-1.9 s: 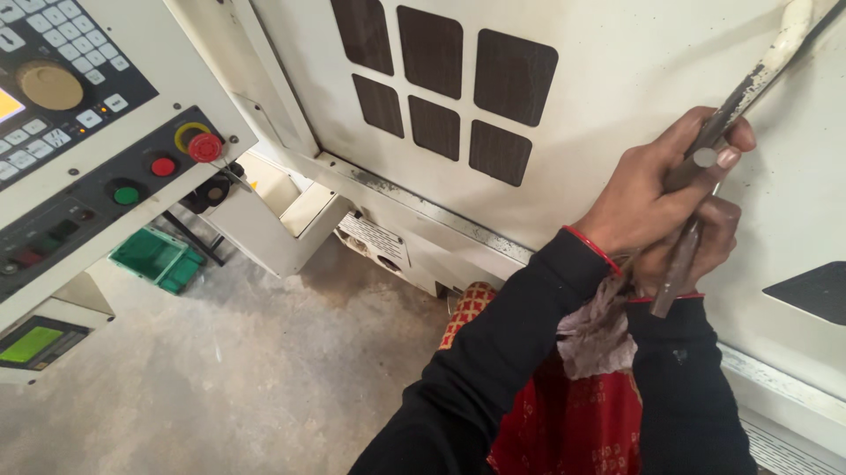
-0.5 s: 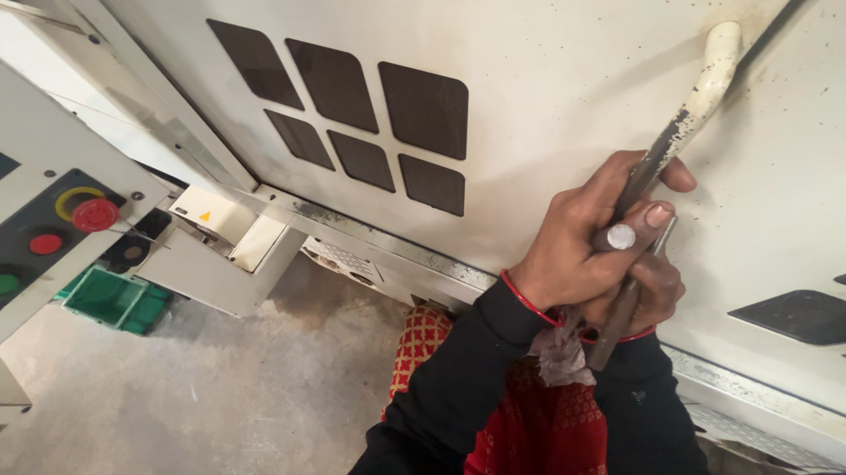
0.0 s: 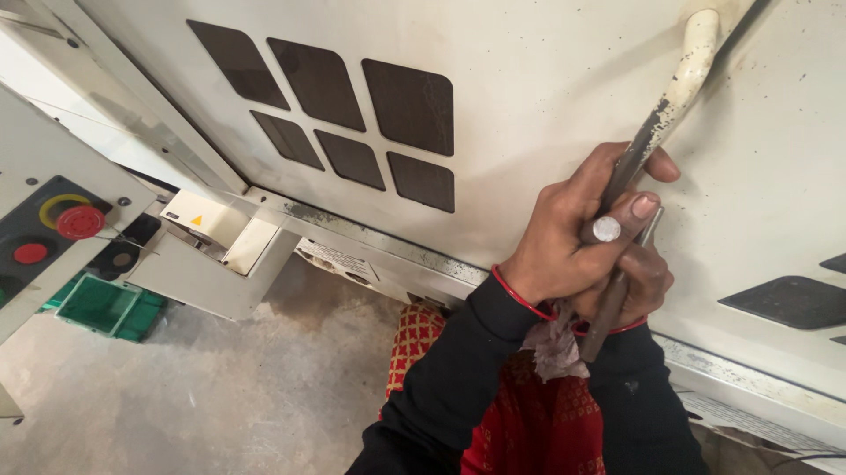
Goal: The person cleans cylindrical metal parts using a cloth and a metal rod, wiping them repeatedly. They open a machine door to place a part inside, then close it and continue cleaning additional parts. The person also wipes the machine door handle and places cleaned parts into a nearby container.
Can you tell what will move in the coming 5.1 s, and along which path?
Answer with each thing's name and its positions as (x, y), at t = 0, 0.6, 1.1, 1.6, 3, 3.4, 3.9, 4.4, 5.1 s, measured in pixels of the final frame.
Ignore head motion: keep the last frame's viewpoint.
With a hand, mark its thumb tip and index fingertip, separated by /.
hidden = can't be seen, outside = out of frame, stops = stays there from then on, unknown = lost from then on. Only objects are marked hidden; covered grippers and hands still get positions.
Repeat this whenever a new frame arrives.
metal rod with bright flat end: (599, 231) (597, 219) (561, 239) (515, 245) (538, 252) (542, 253) (546, 254) (556, 256) (564, 255)
metal rod with machined tip: (613, 296) (610, 288) (590, 300) (567, 299) (588, 304) (590, 305) (596, 303) stops
cream sliding machine door with warning label: (486, 125) (474, 122) (460, 126) (461, 126) (452, 124) (455, 125) (457, 126) (462, 128) (467, 129)
left hand: (652, 202)/(656, 172) (644, 189)/(647, 165) (619, 207)/(625, 186) (586, 206)/(580, 190) (608, 211)/(600, 198) (612, 213)/(605, 198) (615, 215)/(608, 200) (621, 217)/(616, 201) (631, 216)/(630, 195)
right hand: (592, 260)/(617, 233) (585, 253)/(604, 222) (601, 249)/(590, 210) (527, 258)/(551, 259) (553, 274)/(576, 260) (559, 275)/(575, 261) (559, 275)/(587, 263) (564, 274)/(592, 265) (599, 261)/(590, 226)

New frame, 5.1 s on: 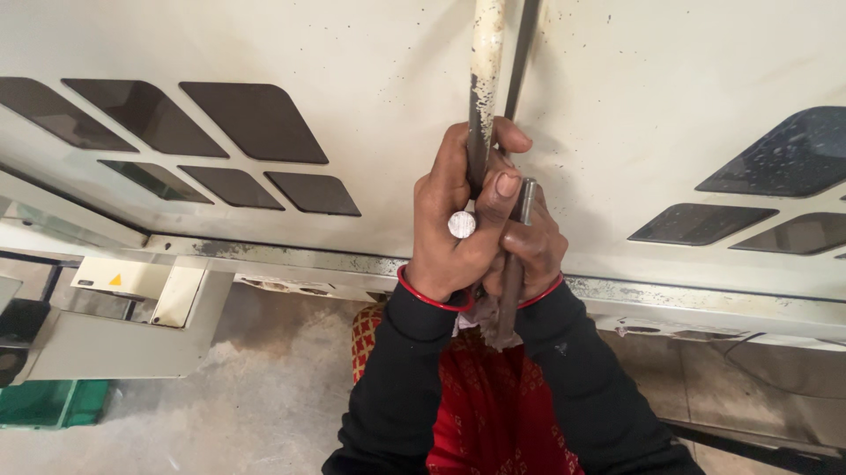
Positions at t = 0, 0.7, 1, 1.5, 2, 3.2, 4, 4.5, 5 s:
metal rod with bright flat end: (464, 224) (467, 221) (469, 218) (470, 218) (471, 218) (473, 220) (478, 224) (475, 227) (483, 224)
cream sliding machine door with warning label: (328, 116) (331, 116) (332, 116) (335, 117) (335, 118) (334, 117) (339, 117) (337, 119) (345, 116)
left hand: (514, 170)/(511, 148) (517, 169)/(511, 140) (517, 167)/(514, 142) (518, 168)/(515, 135) (517, 168)/(515, 135) (518, 169)/(516, 134) (525, 171)/(523, 141) (527, 176)/(524, 140) (532, 174)/(528, 137)
right hand: (507, 217)/(492, 184) (475, 231)/(497, 219) (474, 231)/(493, 213) (474, 235)/(499, 217) (476, 235)/(494, 215) (480, 238)/(499, 218) (478, 234)/(505, 219) (482, 241)/(502, 221) (486, 245)/(500, 222)

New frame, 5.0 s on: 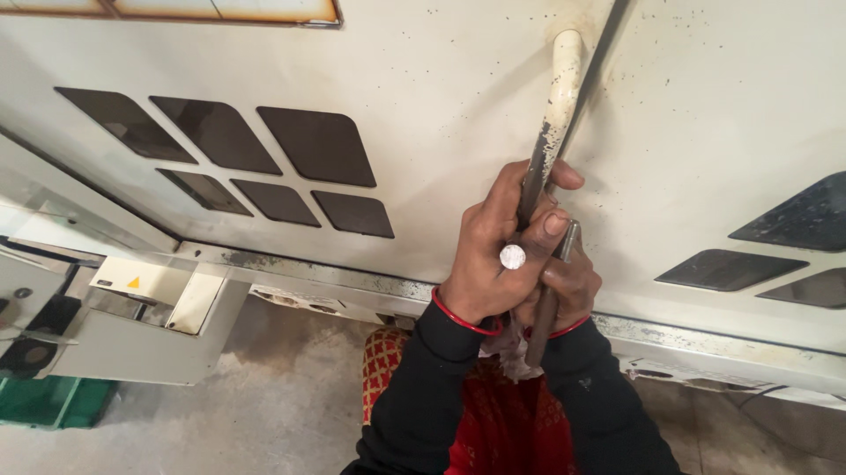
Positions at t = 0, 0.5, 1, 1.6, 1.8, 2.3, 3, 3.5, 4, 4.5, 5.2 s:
right hand: (511, 276)/(525, 254) (508, 278)/(535, 260) (511, 265)/(535, 252) (509, 261)/(534, 250) (509, 261)/(532, 250) (508, 262)/(529, 248) (512, 257)/(530, 249) (515, 269)/(529, 248) (509, 264)/(526, 250) (511, 250)/(523, 238) (501, 266)/(523, 251)

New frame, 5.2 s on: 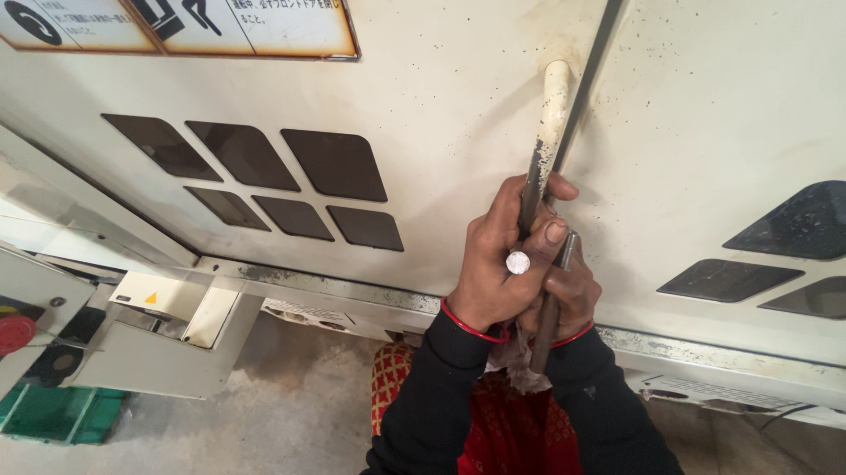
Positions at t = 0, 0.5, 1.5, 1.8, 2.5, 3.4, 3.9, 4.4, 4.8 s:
metal rod with bright flat end: (518, 261) (508, 262) (499, 259) stops
right hand: (507, 279)/(528, 264) (519, 292)/(535, 271) (544, 263)/(512, 237) (502, 283)/(526, 270) (504, 280)/(524, 264) (502, 280)/(517, 262) (548, 259)/(513, 226) (503, 278)/(524, 262) (499, 270)/(511, 253)

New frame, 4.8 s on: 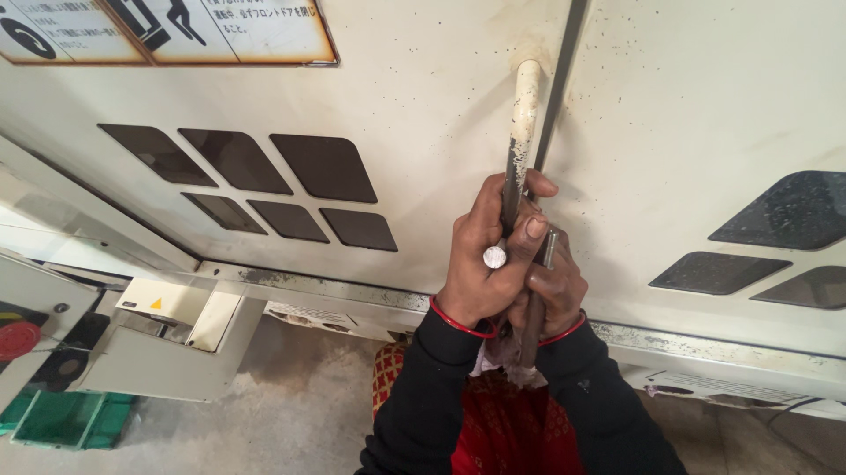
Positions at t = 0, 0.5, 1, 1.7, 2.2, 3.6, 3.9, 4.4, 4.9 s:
metal rod with bright flat end: (496, 256) (496, 256) (496, 259) (502, 263) (510, 262) (512, 261) (512, 262) (515, 257) (494, 258)
metal rod with machined tip: (538, 300) (539, 299) (540, 302) (544, 306) (551, 304) (552, 304) (554, 305) (548, 304) (556, 310)
left hand: (542, 215)/(543, 184) (543, 214)/(542, 186) (544, 218)/(543, 186) (548, 220)/(545, 192) (555, 222)/(549, 185) (557, 224)/(551, 184) (556, 223)/(551, 183) (556, 221)/(550, 187) (537, 214)/(538, 191)
right hand: (495, 269)/(507, 252) (554, 259)/(512, 222) (553, 264)/(510, 228) (553, 263)/(523, 221) (560, 267)/(530, 224) (562, 263)/(530, 227) (555, 262)/(532, 231) (518, 295)/(531, 269) (521, 283)/(537, 278)

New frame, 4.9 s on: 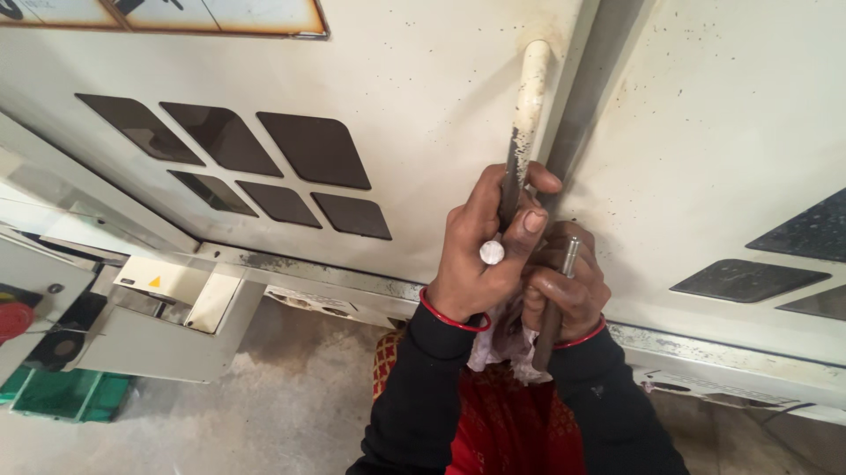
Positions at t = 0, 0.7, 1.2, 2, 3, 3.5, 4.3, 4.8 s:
metal rod with bright flat end: (493, 251) (482, 245) (475, 237) (471, 242) (459, 252) (462, 254) (470, 246) (478, 260)
metal rod with machined tip: (554, 306) (555, 302) (594, 324) (598, 363) (588, 401) (572, 422) (601, 385) (572, 310)
pale pink cloth: (506, 347) (506, 347) (521, 334) (531, 329) (554, 337) (517, 339) (517, 334) (510, 350)
left hand: (540, 207)/(542, 183) (530, 201)/(529, 177) (527, 197)/(528, 177) (523, 202)/(526, 178) (515, 206)/(515, 186) (519, 210)/(518, 188) (524, 202)/(526, 177) (533, 215)/(530, 184)
right hand: (520, 277)/(536, 273) (525, 276)/(536, 272) (579, 295)/(586, 282) (591, 327)/(600, 314) (572, 355)/(577, 332) (549, 390)/(541, 379) (576, 350)/(556, 321) (551, 289)/(528, 285)

